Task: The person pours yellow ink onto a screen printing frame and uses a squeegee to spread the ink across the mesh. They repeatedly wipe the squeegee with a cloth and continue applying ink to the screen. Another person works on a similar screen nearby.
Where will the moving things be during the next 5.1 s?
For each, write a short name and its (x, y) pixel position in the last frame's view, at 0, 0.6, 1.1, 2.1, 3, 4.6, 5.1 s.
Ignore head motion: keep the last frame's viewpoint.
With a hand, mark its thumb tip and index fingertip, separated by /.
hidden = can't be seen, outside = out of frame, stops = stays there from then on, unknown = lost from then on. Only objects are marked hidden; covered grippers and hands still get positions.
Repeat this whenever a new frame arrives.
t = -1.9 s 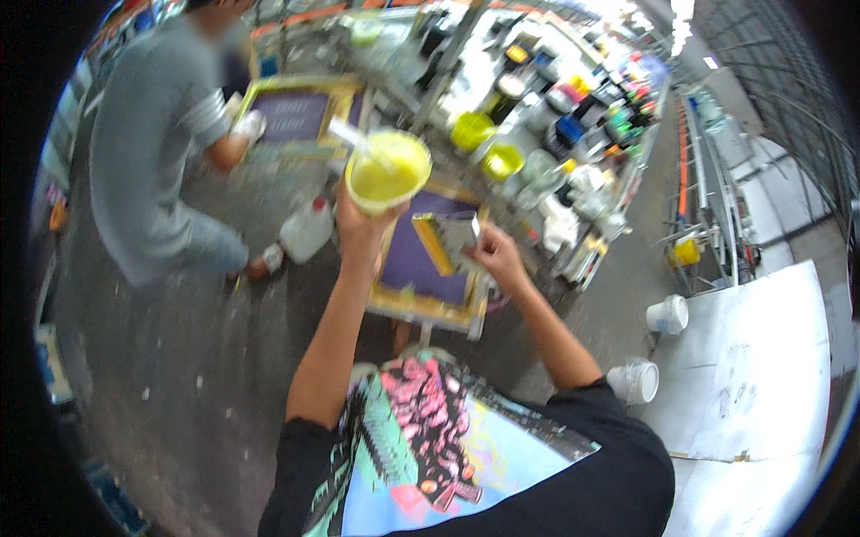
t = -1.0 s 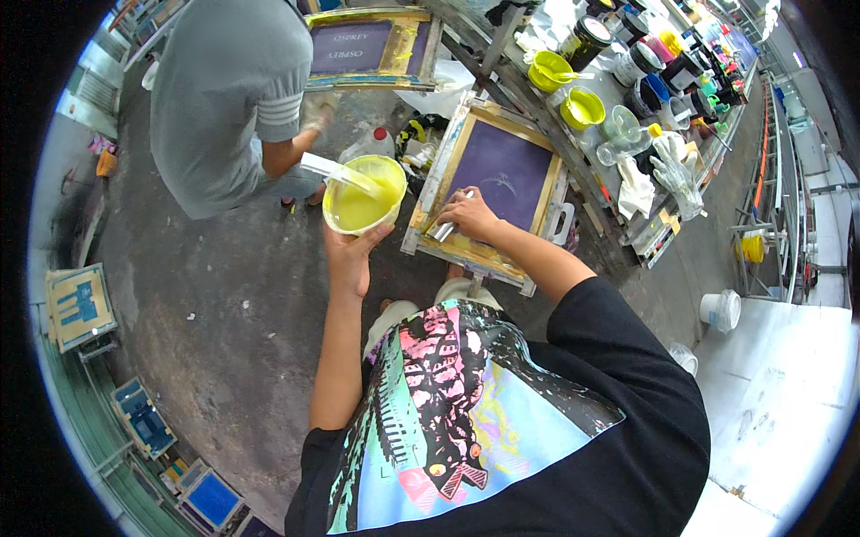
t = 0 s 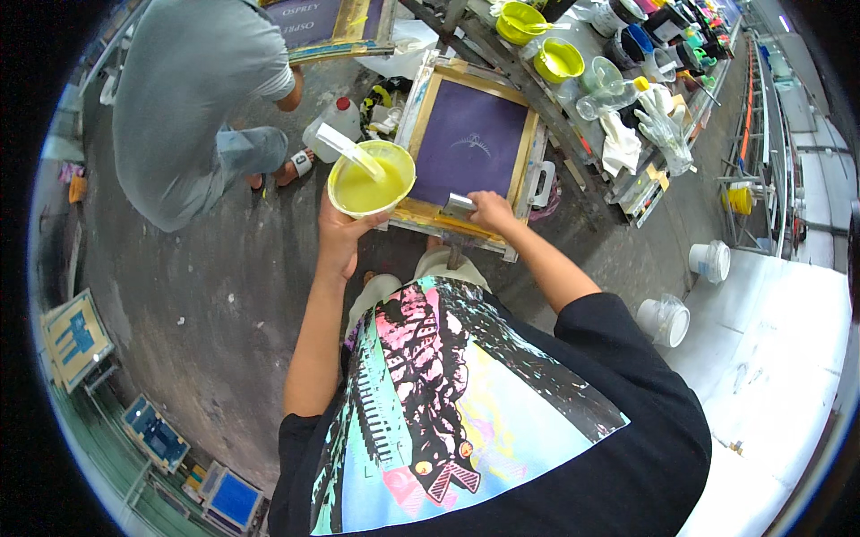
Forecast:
clear plastic tub of yellow ink with spatula: (371, 179) (407, 208) (482, 95) (449, 83) (441, 94) (291, 165) (303, 165)
metal-handled squeegee with yellow blade: (460, 208) (483, 160) (579, 106) (571, 108) (576, 97) (431, 121) (421, 207)
left hand: (390, 217)/(358, 169) (415, 237)/(395, 190) (509, 128)/(462, 69) (480, 118)/(413, 59) (469, 135)/(415, 73) (320, 191)/(274, 165) (333, 193)/(289, 165)
right hand: (471, 217)/(469, 203) (495, 159)/(489, 150) (572, 134)/(584, 113) (594, 136)/(585, 108) (591, 114)/(607, 90) (445, 134)/(436, 119) (435, 222)/(414, 210)

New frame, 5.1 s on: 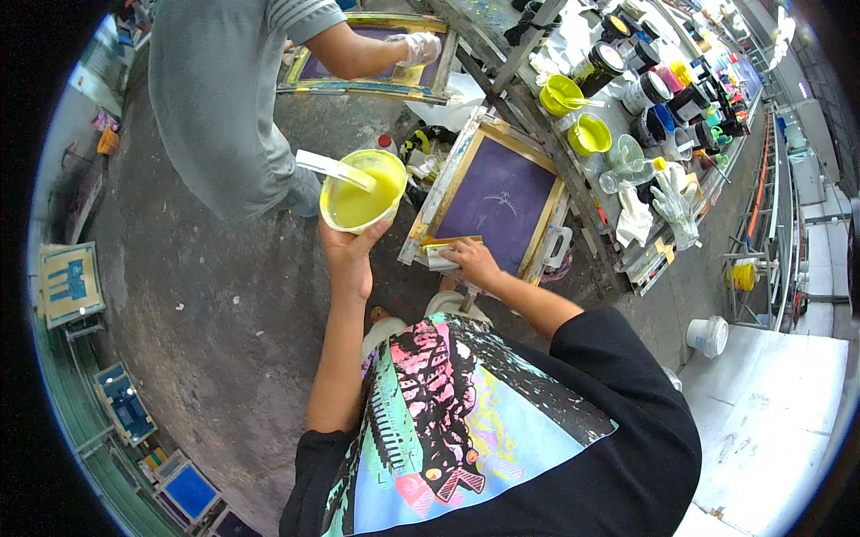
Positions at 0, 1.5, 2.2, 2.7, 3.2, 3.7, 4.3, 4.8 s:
clear plastic tub of yellow ink with spatula: (363, 191) (365, 217) (461, 219) (477, 190) (445, 167) (374, 209) (353, 219) (340, 233)
metal-handled squeegee with yellow blade: (446, 252) (507, 262) (534, 179) (553, 224) (545, 201) (514, 173) (438, 234) (450, 233)
left hand: (387, 221)/(348, 187) (383, 248)/(344, 206) (469, 250)/(447, 200) (491, 220)/(458, 171) (462, 198)/(420, 153) (394, 241)/(352, 201) (378, 249)/(336, 212) (363, 260)/(321, 226)
right hand: (457, 269)/(440, 254) (507, 263)/(504, 261) (552, 200)/(545, 179) (567, 243)/(553, 225) (570, 219)/(557, 203) (527, 185)/(521, 170) (453, 241)/(440, 231) (465, 228)/(450, 227)

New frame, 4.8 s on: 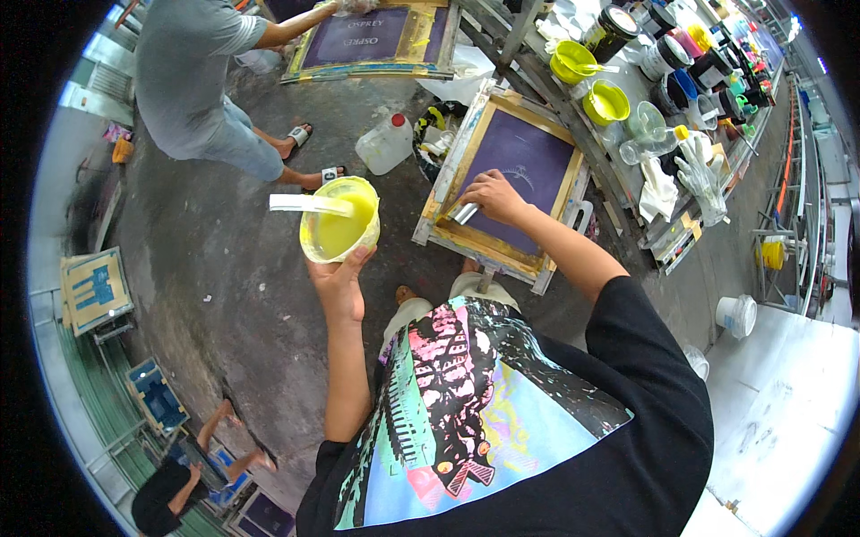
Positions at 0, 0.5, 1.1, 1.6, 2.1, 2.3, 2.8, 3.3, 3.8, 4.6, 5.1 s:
clear plastic tub of yellow ink with spatula: (340, 222) (347, 221) (346, 222) (342, 226) (394, 218) (412, 195) (383, 168) (368, 189) (355, 223) (434, 241) (510, 267)
metal-handled squeegee with yellow blade: (464, 211) (480, 223) (549, 247) (526, 241) (507, 180) (487, 187) (526, 217) (530, 202) (510, 176) (538, 261) (578, 325)
left hand: (364, 247)/(321, 215) (367, 248)/(324, 216) (366, 248)/(326, 218) (361, 254)/(323, 226) (411, 252)/(377, 210) (423, 221)/(391, 182) (394, 204)/(357, 164) (365, 222)/(336, 186) (368, 260)/(327, 217) (445, 279)/(420, 218) (519, 301)/(500, 239)
right hand: (479, 204)/(464, 204) (488, 223)/(476, 227) (557, 255)/(544, 257) (528, 240)/(524, 237) (534, 191)/(513, 170) (504, 204)/(489, 176) (542, 241)/(529, 218) (541, 219)/(534, 204) (525, 184)/(511, 173) (543, 268)/(558, 251) (577, 322)/(585, 304)

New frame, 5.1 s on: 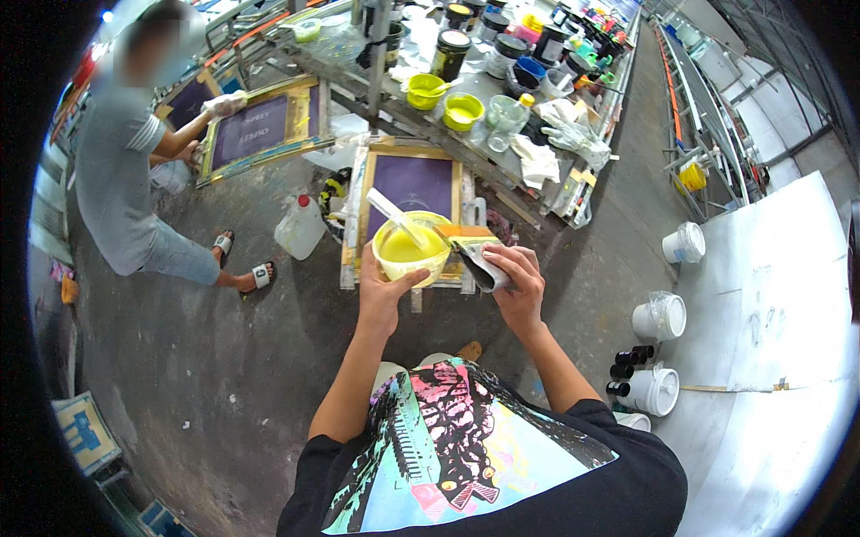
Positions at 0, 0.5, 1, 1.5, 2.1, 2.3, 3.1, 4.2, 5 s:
clear plastic tub of yellow ink with spatula: (411, 250) (469, 257) (473, 249) (471, 88) (491, 75) (483, 83) stops
metal-handled squeegee with yellow blade: (474, 255) (593, 230) (576, 197) stops
crumpled white rag: (535, 161) (535, 161) (535, 161) (535, 161) (535, 161) (535, 161) (534, 162) (543, 144) (533, 160)
left hand: (429, 273)/(397, 233) (473, 286)/(434, 248) (470, 276)/(430, 248) (470, 111)/(435, 91) (497, 85)/(470, 71) (481, 92)/(463, 73) (455, 220)/(445, 210) (547, 153)/(534, 145) (520, 158)/(518, 162)
right hand: (494, 277)/(488, 253) (591, 234)/(595, 231) (577, 202)/(576, 202) (606, 226)/(597, 232) (604, 315)/(601, 321) (616, 300)/(615, 301) (541, 144)/(543, 144) (548, 137)/(547, 136) (593, 85)/(586, 83)

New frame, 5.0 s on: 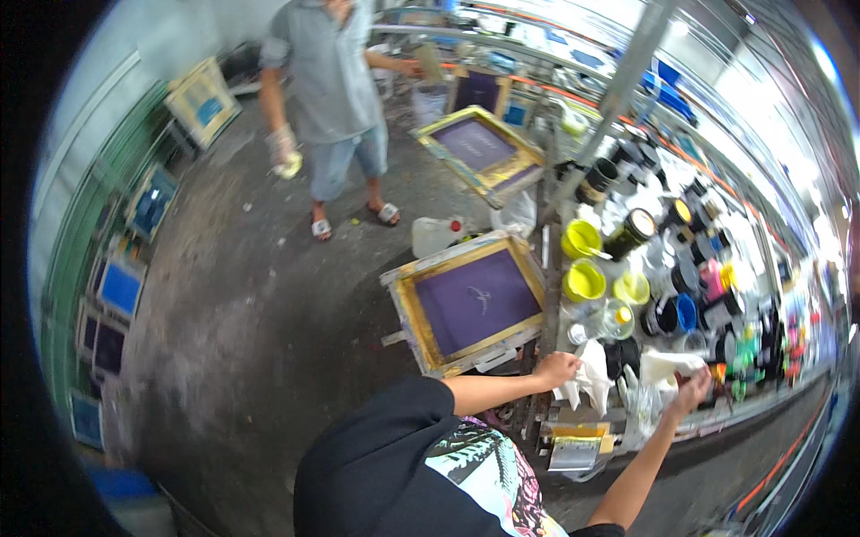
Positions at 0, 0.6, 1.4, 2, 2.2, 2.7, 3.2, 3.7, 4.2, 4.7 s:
white wiping cloth: (668, 367) (673, 374) (652, 378) (547, 369) (530, 392) (535, 429) (484, 431) (480, 293) (471, 299) (471, 299)
translucent plastic glove: (642, 407) (642, 407) (642, 407) (642, 407) (642, 407) (642, 407) (650, 405) (656, 416) (453, 328) (417, 271)
left hand: (580, 363)/(577, 365) (651, 345)/(638, 345) (708, 359)/(690, 373) (590, 312)/(589, 317) (559, 346)/(547, 331) (576, 433)/(577, 428) (505, 443)/(505, 434) (482, 339)/(483, 303) (414, 381)/(421, 366) (391, 338)/(399, 330)
right hand: (705, 368)/(703, 361) (709, 396)/(702, 382) (687, 397)/(682, 379) (584, 414)/(584, 391) (575, 419)/(575, 405) (615, 447)/(609, 443) (663, 435)/(661, 432) (628, 471)/(649, 454) (439, 388)/(446, 361) (427, 314)/(415, 297)

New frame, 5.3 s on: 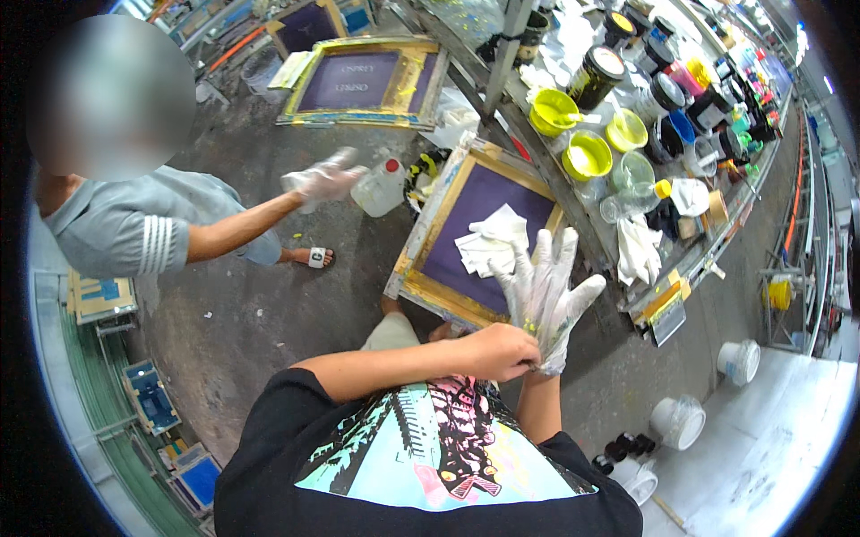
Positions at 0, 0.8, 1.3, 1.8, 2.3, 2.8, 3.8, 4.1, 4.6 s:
white wiping cloth: (490, 242) (501, 271) (492, 259) (587, 75) (539, 3) (549, 60) (548, 47) (543, 39) (546, 40)
left hand: (524, 368)/(532, 360) (450, 189)/(461, 168) (540, 37)/(527, 8) (541, 39)/(529, 18) (538, 44)/(527, 20) (537, 49)/(529, 21) (542, 52)/(529, 21) stops
right hand: (603, 282)/(570, 233) (490, 282)/(499, 282) (488, 269)/(512, 247) (600, 64)/(598, 70) (540, 18)/(545, 17) (543, 69)/(549, 72) (540, 43)/(540, 43) (539, 28)/(539, 25) (540, 25)/(543, 17)

